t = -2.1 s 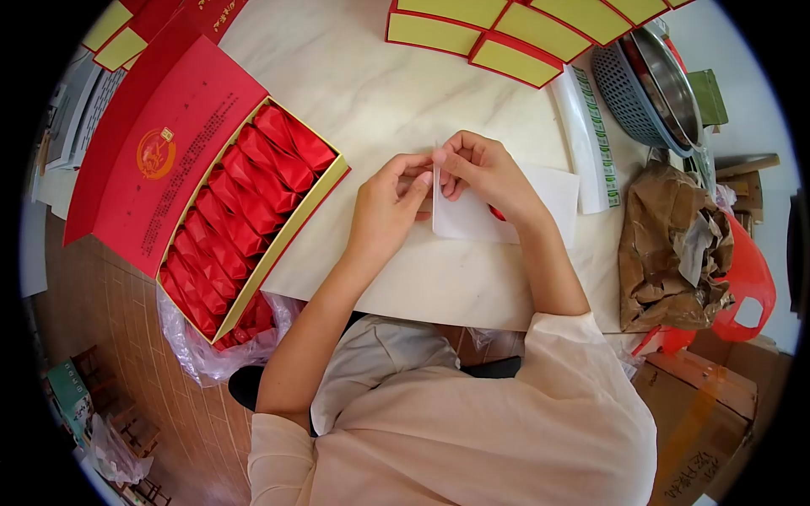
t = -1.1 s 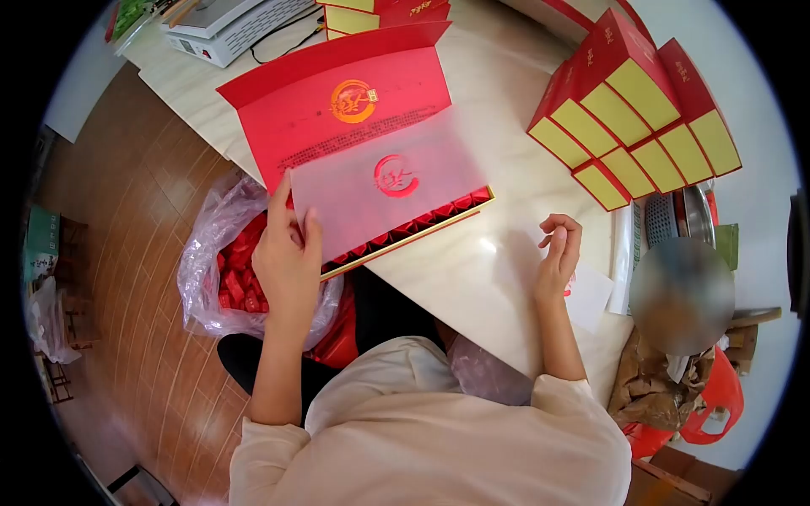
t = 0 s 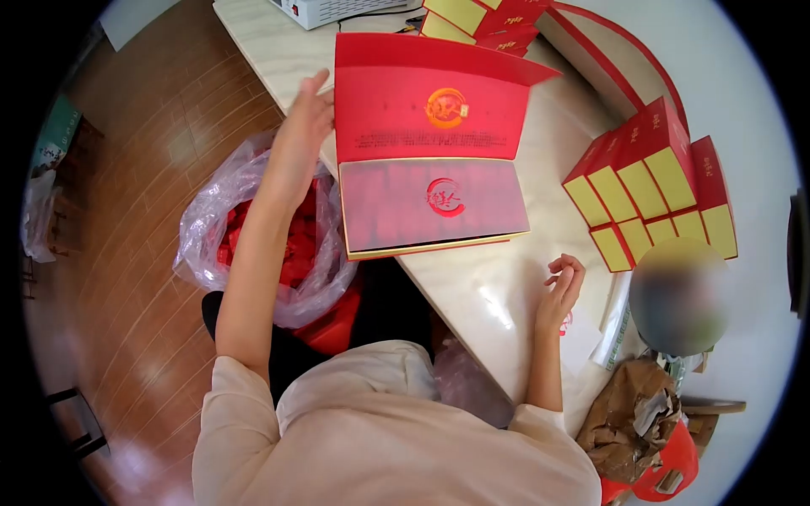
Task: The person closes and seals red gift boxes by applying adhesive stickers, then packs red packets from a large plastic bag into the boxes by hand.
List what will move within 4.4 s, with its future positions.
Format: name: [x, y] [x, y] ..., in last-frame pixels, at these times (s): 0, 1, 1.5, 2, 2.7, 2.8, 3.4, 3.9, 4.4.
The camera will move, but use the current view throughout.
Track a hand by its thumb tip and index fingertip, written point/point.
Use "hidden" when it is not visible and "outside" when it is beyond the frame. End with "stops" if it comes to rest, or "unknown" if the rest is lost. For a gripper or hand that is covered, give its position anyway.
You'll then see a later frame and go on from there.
red gift box: [433, 171] [421, 203] stops
small white QR sticker: hidden hidden hidden hidden hidden [412, 85] [426, 64] [306, 161] [364, 180]
left hand: [308, 75]/[333, 72] [396, 181]/[402, 146] [374, 123]/[372, 98] [385, 121]/[388, 100] [378, 122]/[391, 100] [374, 122]/[387, 101] [361, 107]/[364, 92] [288, 163]/[306, 168] [323, 182]/[321, 159]
right hand: [569, 266]/[561, 256] [415, 75]/[409, 60] [392, 110]/[397, 91] [388, 98]/[403, 96] [404, 90]/[406, 90] [407, 84]/[412, 85] [420, 65]/[425, 68] [314, 150]/[317, 133] [371, 181]/[369, 178]

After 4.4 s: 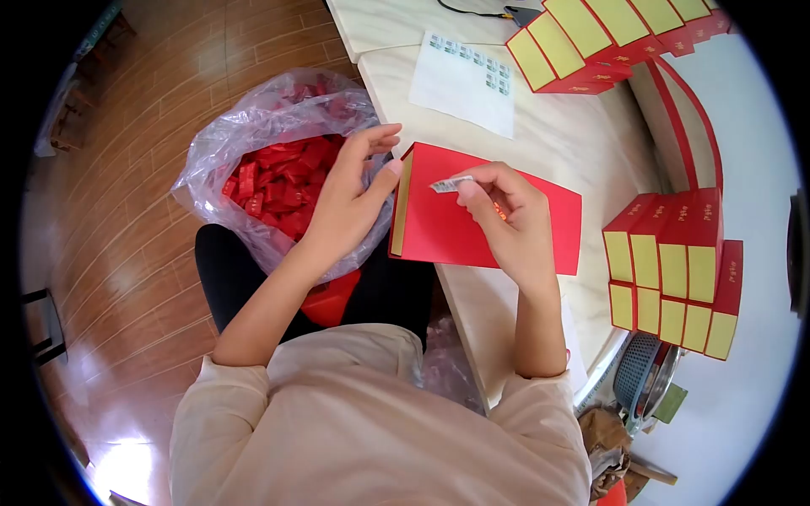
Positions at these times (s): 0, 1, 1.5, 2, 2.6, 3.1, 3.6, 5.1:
red gift box: [483, 211] [500, 258] [499, 256] [500, 256] [501, 256] [502, 256] [494, 264] [556, 225]
small white QR sticker: [451, 185] [447, 247] [444, 247] [443, 248] [443, 248] [443, 249] [442, 247] hidden
left hand: [395, 165]/[398, 135] [412, 229]/[434, 229] [412, 230]/[433, 229] [412, 230]/[433, 230] [416, 232]/[433, 229] [427, 245]/[440, 228] [449, 253]/[449, 227] [449, 303]/[471, 254]
right hand: [460, 189]/[457, 184] [449, 250]/[463, 218] [448, 249]/[463, 218] [447, 250]/[463, 221] [446, 249]/[462, 221] [442, 250]/[457, 222] [517, 209]/[514, 208] [645, 282]/[631, 260]

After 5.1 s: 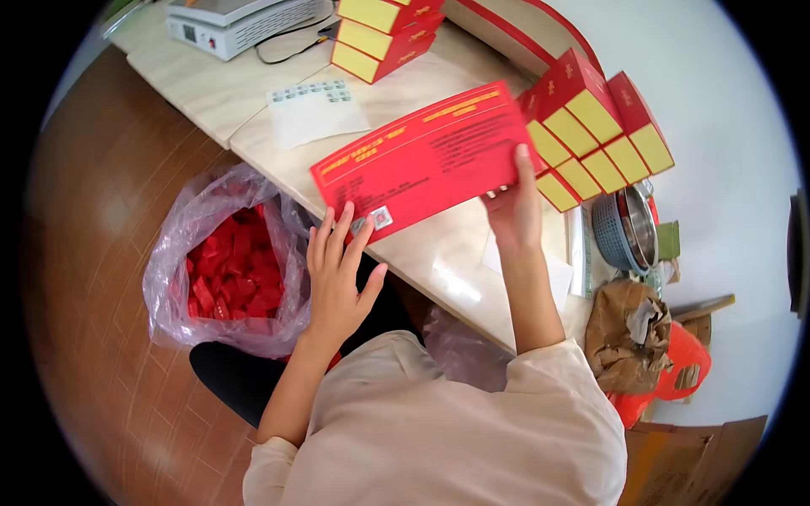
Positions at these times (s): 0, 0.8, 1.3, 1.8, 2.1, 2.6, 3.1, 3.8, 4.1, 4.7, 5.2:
red gift box: [428, 162] [415, 195] [416, 195] [407, 192] stops
white sheet of green labels: [580, 250] [576, 249] [611, 244] [336, 231] [278, 296] [278, 325] [301, 324] [321, 336] [313, 325] [287, 303] [321, 352]
green and white label sticker: hidden hidden hidden hidden [206, 233] [222, 252] [258, 263] [279, 262] [335, 176] [354, 151] [326, 238]
left hand: [381, 265]/[369, 219] [377, 254]/[377, 226] [375, 254]/[376, 225] [272, 211]/[241, 193] [196, 253]/[209, 252] [200, 279]/[206, 280] [241, 290]/[253, 289] [268, 271]/[270, 268] [253, 276]/[256, 283] [224, 269]/[235, 279] [294, 270]/[306, 257]
right hand: [521, 148]/[503, 144] [580, 279]/[591, 288] [623, 267]/[623, 268] [414, 309]/[412, 310] [387, 325]/[375, 302] [306, 259]/[280, 213] [279, 252]/[268, 226] [281, 263]/[278, 253] [321, 178]/[323, 178] [356, 166]/[365, 158] [344, 268]/[343, 242]

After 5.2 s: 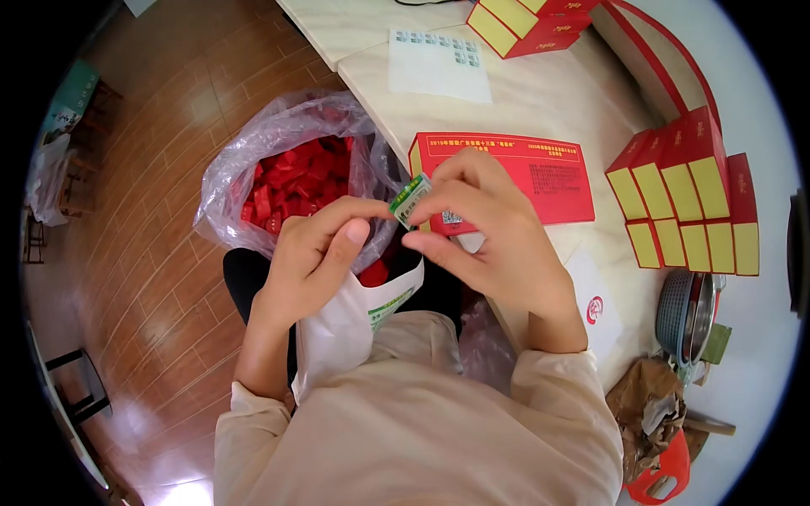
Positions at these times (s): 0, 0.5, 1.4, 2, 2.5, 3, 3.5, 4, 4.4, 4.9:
red gift box: [513, 180] [513, 180] [513, 180] [513, 180] [513, 180] [503, 177] [498, 179] [511, 189] [516, 186] [565, 113]
white sheet of green labels: [354, 316] [393, 301] [417, 294] [418, 296] [426, 300] [422, 312] [421, 307] [350, 264] [362, 264] [373, 280]
green and white label sticker: [411, 200] [508, 209] [509, 207] [510, 208] [511, 209] [511, 207] [502, 208] [505, 209] [506, 210] [581, 132]
left hand: [362, 221]/[381, 211] [436, 214]/[447, 207] [452, 220]/[474, 209] [453, 223]/[474, 210] [463, 229]/[484, 209] [464, 249]/[494, 213] [492, 264]/[516, 220] [342, 142]/[358, 137] [419, 150]/[421, 130] [400, 190]/[413, 181]
right hand: [418, 241]/[430, 213] [504, 207]/[505, 200] [506, 198]/[499, 180] [505, 199]/[499, 181] [504, 199]/[500, 182] [555, 162]/[553, 155] [546, 152]/[538, 156] [463, 298]/[458, 270] [468, 266]/[530, 228] [540, 150]/[578, 133]

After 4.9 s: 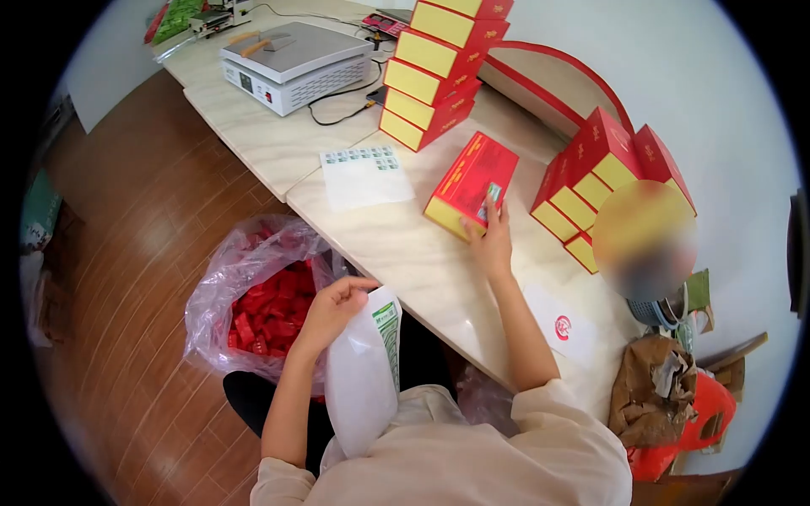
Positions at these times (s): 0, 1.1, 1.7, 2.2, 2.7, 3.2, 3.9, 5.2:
red gift box: [473, 185] [493, 145] [501, 144] stops
white sheet of green labels: [364, 367] [358, 198] [382, 175] [375, 169] stops
green and white label sticker: [492, 192] [500, 159] stops
red gift box: [605, 149] [605, 149] [605, 149] [606, 153] [611, 153] [508, 207] [474, 248] [449, 225]
left hand: [364, 292]/[372, 282] [338, 132]/[334, 123] [367, 138]/[366, 120] [324, 256]/[327, 244] [329, 287]/[333, 276] [346, 272]/[342, 251] [413, 238]/[397, 215] [393, 220]/[384, 182]
right hand: [464, 222]/[490, 195] [480, 197]/[500, 180] [494, 192]/[516, 175] [585, 168]/[601, 138] [599, 181]/[602, 162] [522, 289]/[533, 287] [522, 301]/[534, 285] [514, 218]/[514, 201]

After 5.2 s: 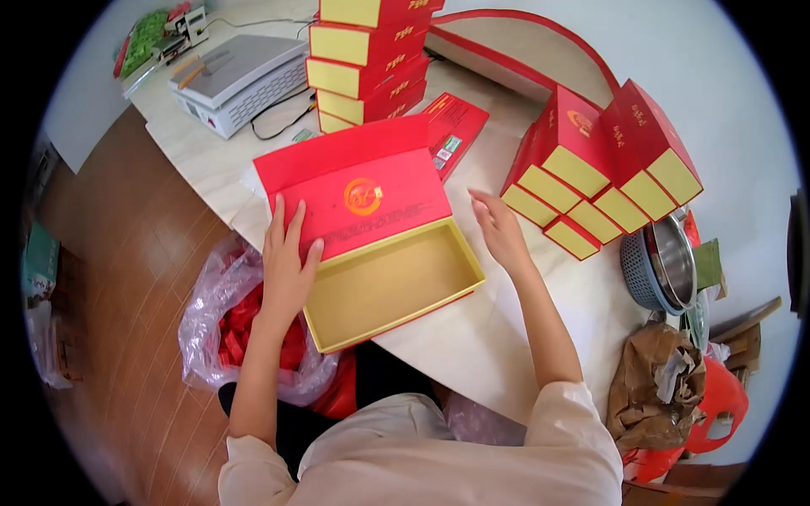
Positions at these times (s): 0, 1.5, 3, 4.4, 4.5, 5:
bunch of red packets: hidden hidden [251, 344] [245, 351] [249, 360] [251, 383]
red packet: hidden hidden hidden [238, 373] [236, 379] [242, 413]
left hand: [317, 243]/[301, 203] outside [227, 398]/[229, 393] [229, 380]/[234, 370] [227, 381]/[230, 370] [226, 409]/[220, 407]
right hand: [468, 214]/[468, 193] [326, 395]/[313, 394] [230, 341]/[241, 341] [242, 350]/[241, 341] [244, 357]/[242, 345] [248, 383]/[244, 368]

